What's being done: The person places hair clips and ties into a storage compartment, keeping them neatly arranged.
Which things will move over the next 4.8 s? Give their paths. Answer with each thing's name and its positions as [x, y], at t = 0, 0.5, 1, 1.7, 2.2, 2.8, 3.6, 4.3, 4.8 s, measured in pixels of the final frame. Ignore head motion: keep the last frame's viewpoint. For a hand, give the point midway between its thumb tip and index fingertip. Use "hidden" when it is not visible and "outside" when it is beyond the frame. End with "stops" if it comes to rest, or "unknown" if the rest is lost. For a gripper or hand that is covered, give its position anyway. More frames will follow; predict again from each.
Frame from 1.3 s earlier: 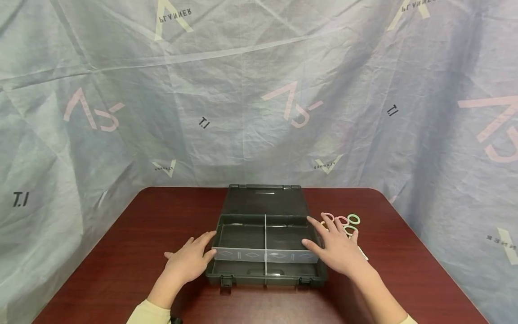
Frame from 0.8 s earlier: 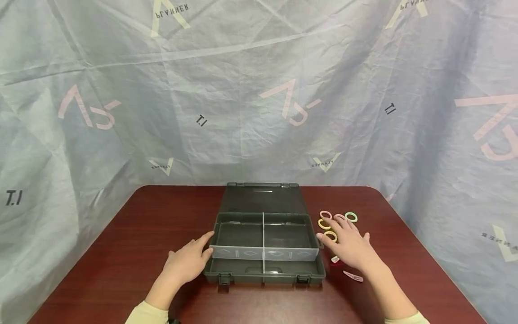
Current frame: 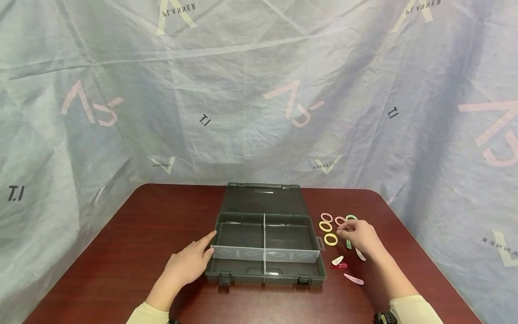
yellow hair tie: [330, 239] [330, 239] [331, 241] [330, 237] [324, 225] [299, 218] [276, 218] [259, 219] [253, 220]
right hand: [341, 233] [340, 236] [340, 242] [339, 236] [333, 224] [308, 217] [284, 215] [268, 216] [261, 217]

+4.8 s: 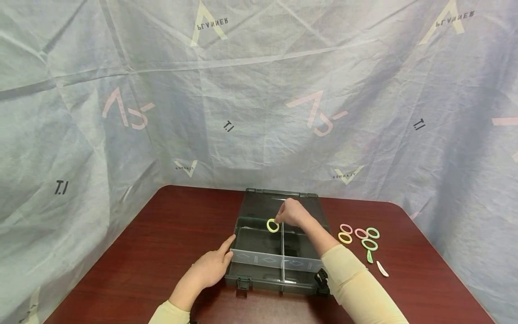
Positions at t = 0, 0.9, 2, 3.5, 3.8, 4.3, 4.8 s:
right hand: [280, 223] [277, 225] [276, 223] [338, 223] [344, 229] [354, 233] [354, 235]

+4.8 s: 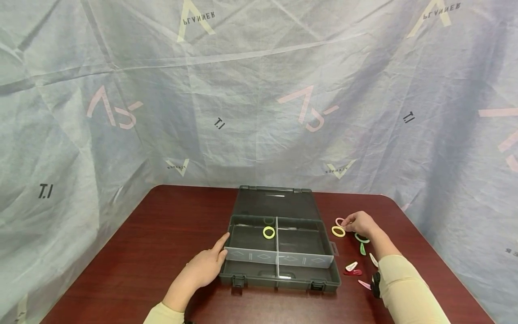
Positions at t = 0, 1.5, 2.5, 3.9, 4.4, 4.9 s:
pink hair tie: [341, 221] [300, 207] [270, 219] [262, 233] [263, 236] [263, 240]
right hand: [347, 229] [307, 211] [277, 222] [270, 237] [270, 238] [271, 241]

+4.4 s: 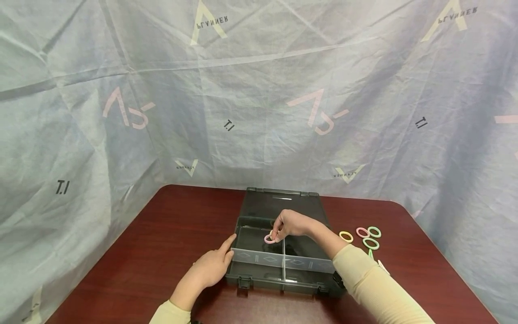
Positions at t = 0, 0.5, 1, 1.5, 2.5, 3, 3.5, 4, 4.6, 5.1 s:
pink hair tie: [270, 238] [270, 242] [275, 253] stops
yellow hair tie: [346, 237] [346, 237] [346, 237] [346, 237] [346, 237] [346, 236] [347, 238] [342, 231] [330, 218] [310, 214]
right hand: [277, 241] [278, 244] [278, 243] [294, 228] [344, 230] [353, 235] [353, 236] [347, 229] [334, 216] [315, 211]

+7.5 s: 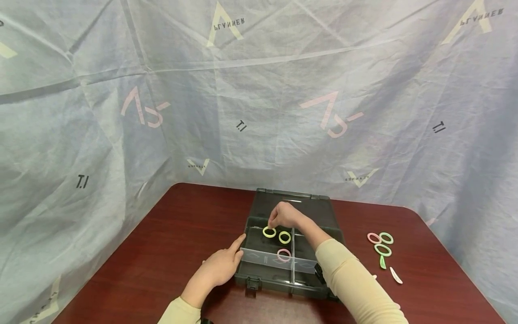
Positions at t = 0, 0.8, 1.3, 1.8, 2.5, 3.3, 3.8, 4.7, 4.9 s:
pink hair tie: [374, 238] [374, 238] [374, 238] [374, 238] [374, 238] [374, 238] [366, 231] [338, 217] [333, 216]
right hand: [272, 227] [272, 229] [282, 218] [340, 210] [375, 234] [380, 238] [370, 230] [341, 214] [336, 214]

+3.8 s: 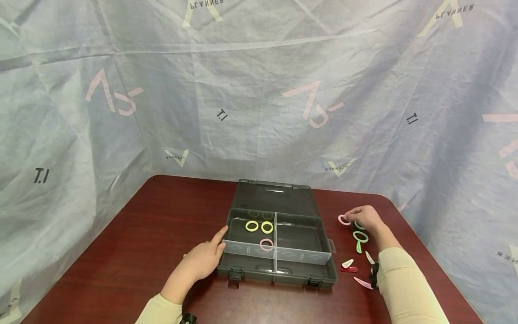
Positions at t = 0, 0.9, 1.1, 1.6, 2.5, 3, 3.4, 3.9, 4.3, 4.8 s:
pink hair tie: [345, 220] [319, 207] [314, 206] [307, 200] [277, 202] [264, 210] [256, 218] [255, 228] [253, 233] [253, 234]
right hand: [348, 218] [321, 204] [317, 203] [309, 199] [280, 199] [265, 207] [257, 215] [255, 225] [253, 229] [252, 231]

